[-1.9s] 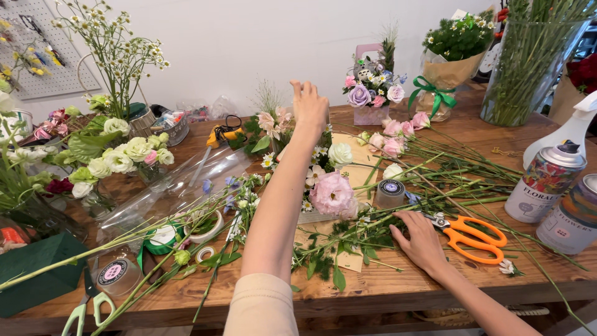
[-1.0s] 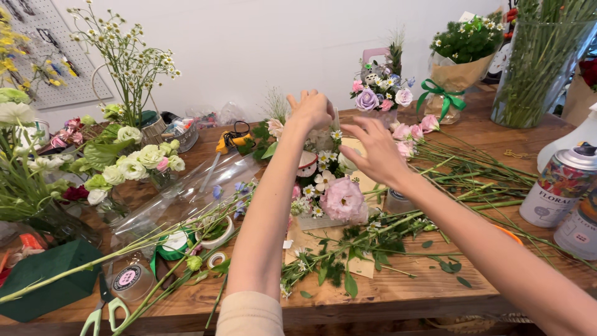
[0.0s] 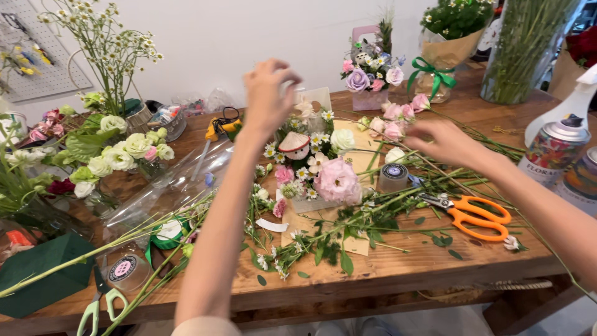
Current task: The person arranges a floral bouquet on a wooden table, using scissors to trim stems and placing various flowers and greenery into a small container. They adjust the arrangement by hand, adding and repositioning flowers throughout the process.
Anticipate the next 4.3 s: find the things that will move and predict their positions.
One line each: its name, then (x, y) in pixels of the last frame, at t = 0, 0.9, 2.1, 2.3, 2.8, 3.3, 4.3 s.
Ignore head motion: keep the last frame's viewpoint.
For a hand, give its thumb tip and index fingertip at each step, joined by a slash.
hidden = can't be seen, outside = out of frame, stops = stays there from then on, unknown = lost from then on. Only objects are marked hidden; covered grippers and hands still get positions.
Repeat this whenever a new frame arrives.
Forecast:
orange-handled floral scissors: (469, 214) (511, 183) (500, 99) (495, 100) (471, 117) (451, 152) (451, 152)
left hand: (296, 85)/(302, 84) (407, 154)/(414, 150) (439, 111)/(434, 114) (428, 109)/(424, 112) (414, 110)/(411, 112) (422, 98)/(416, 104) (382, 133)/(381, 142)
right hand: (405, 143)/(404, 137) (491, 202)/(486, 175) (487, 108)/(467, 126) (479, 106)/(461, 126) (454, 115)/(446, 131) (455, 89)/(440, 107) (451, 152)/(451, 161)

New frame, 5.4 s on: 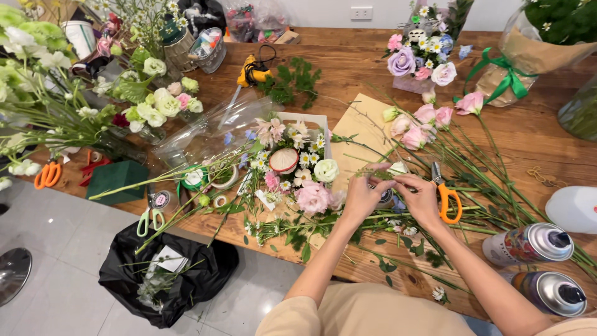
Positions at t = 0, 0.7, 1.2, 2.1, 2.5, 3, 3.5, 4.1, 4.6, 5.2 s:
small green fern sprig: (378, 174) (334, 178) (273, 160) (302, 153) (319, 155) (314, 151) (305, 149) (294, 144) (306, 139) (310, 144)
left hand: (397, 184)/(391, 167) (349, 182)/(351, 178) (284, 163)/(288, 156) (305, 160)/(306, 161) (312, 164)/(313, 162) (309, 165)/(310, 153) (301, 150)/(305, 150) (269, 154)/(282, 145) (289, 164)/(296, 166) (299, 176)/(307, 169)
right hand: (394, 180)/(391, 177) (373, 193)/(373, 179) (314, 172)/(317, 155) (308, 176)/(318, 162) (325, 148)/(321, 142) (324, 154)/(321, 151) (314, 157)/(314, 153) (306, 155)/(307, 152) (314, 172)/(316, 156) (313, 151)/(319, 153)

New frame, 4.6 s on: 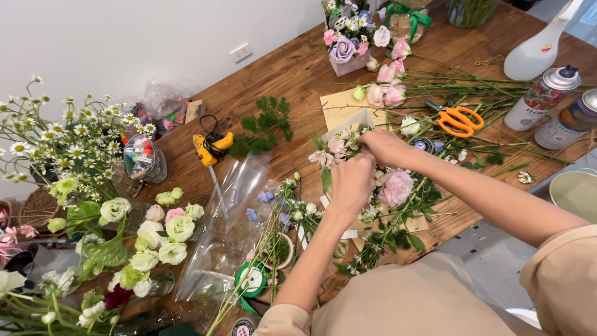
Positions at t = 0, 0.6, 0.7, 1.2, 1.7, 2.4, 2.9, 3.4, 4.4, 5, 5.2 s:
small green fern sprig: (355, 143) (353, 148) (353, 149) (353, 149) (352, 152) (355, 154) (353, 155) (353, 152) (353, 152) (350, 159) (352, 159)
left hand: (369, 170)/(374, 167) (378, 176)/(375, 167) (377, 179)/(376, 170) (374, 186)/(374, 179) (369, 191)/(375, 182) (368, 196)/(372, 189) (365, 198)/(370, 192) (360, 197)/(366, 192) (356, 189)/(361, 176) stops
right hand: (380, 166)/(366, 154) (364, 150)/(366, 149) (363, 151)/(366, 148) (361, 157)/(364, 151) (362, 161)/(363, 155) (368, 160)/(365, 155) (364, 161)/(362, 154) (361, 162)/(364, 153) (359, 163)/(362, 155) (360, 156)/(359, 158) (365, 160)/(362, 160)

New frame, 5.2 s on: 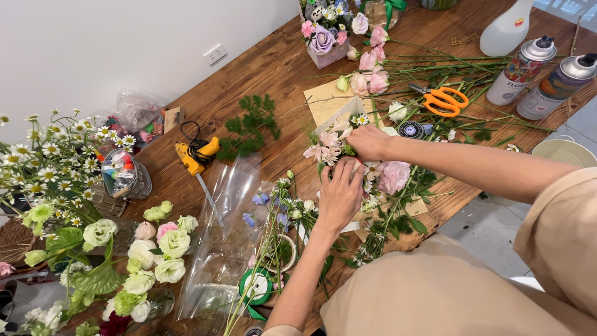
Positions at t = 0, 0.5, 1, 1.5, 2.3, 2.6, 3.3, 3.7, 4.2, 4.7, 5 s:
small green fern sprig: (347, 149) (347, 149) (346, 151) (348, 151) (348, 155) (348, 154) (349, 150) (351, 147) (386, 121) hidden hidden
left hand: (357, 182)/(361, 169) (359, 181)/(363, 169) (360, 181)/(363, 169) (359, 182)/(363, 169) (360, 182)/(364, 170) (360, 181)/(363, 170) (360, 182)/(363, 170) (359, 182)/(363, 170) (361, 183)/(365, 169) (288, 194)/(288, 187) (295, 199)/(296, 197)
right hand: (361, 149)/(358, 149) (357, 146)/(352, 148) (356, 145)/(354, 151) (355, 147)/(353, 150) (354, 149)/(355, 154) (357, 148)/(360, 152) (358, 151)/(359, 148) (361, 155)/(364, 153) (381, 134)/(374, 130) (452, 95)/(453, 86) (441, 129)/(436, 117)

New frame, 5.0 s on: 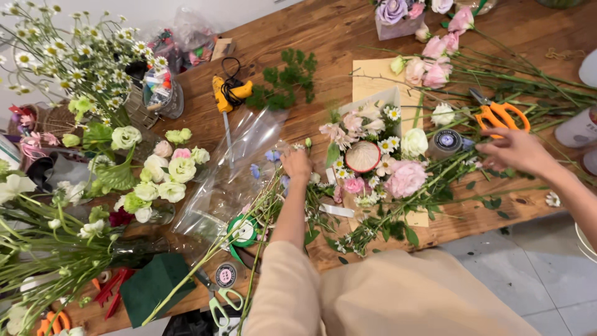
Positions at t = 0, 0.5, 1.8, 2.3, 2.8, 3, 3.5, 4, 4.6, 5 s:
orange-handled floral scissors: (497, 115) (497, 115) (497, 115) (500, 120) (447, 170) (412, 203) (291, 214) (297, 216) (315, 230) (322, 248)
green flower bud on a thin stem: (308, 144) (255, 123) (286, 136) (291, 144) (283, 128) (273, 116) (267, 114) (263, 101) (229, 132) (250, 167)
left hand: (305, 166)/(307, 164) (262, 143)/(264, 144) (288, 157)/(288, 156) (288, 176)/(290, 170) (281, 157)/(279, 154) (273, 147)/(271, 145) (269, 144)/(268, 146) (269, 132)/(271, 131) (248, 154)/(255, 157) (273, 191)/(274, 184)
right hand: (477, 148)/(480, 133) (471, 148)/(464, 143) (538, 143)/(538, 130) (503, 131)/(502, 101) unknown

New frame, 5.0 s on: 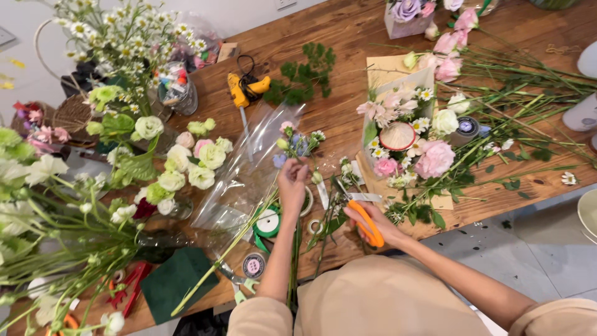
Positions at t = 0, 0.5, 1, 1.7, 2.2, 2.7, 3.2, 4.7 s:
orange-handled floral scissors: (361, 219) (351, 218) (348, 219) (345, 220) (345, 214) (360, 223) (540, 171) (562, 125)
green flower bud on a thin stem: (283, 145) (288, 158) (281, 165) (268, 176) (273, 177) (283, 170) (373, 108) (419, 107)
left hand: (307, 168)/(308, 161) (313, 169)/(314, 175) (307, 173)/(309, 179) (294, 170)/(294, 176) (298, 171)/(295, 178) (304, 173)/(306, 174) (395, 121)/(401, 113) (424, 112)/(428, 107)
right hand: (346, 210)/(345, 213) (334, 225)/(347, 203) (332, 225)/(339, 208) (343, 191)/(329, 218) (342, 186)/(330, 210) (342, 219)/(351, 224) (520, 178)/(514, 166) (469, 90)/(459, 90)

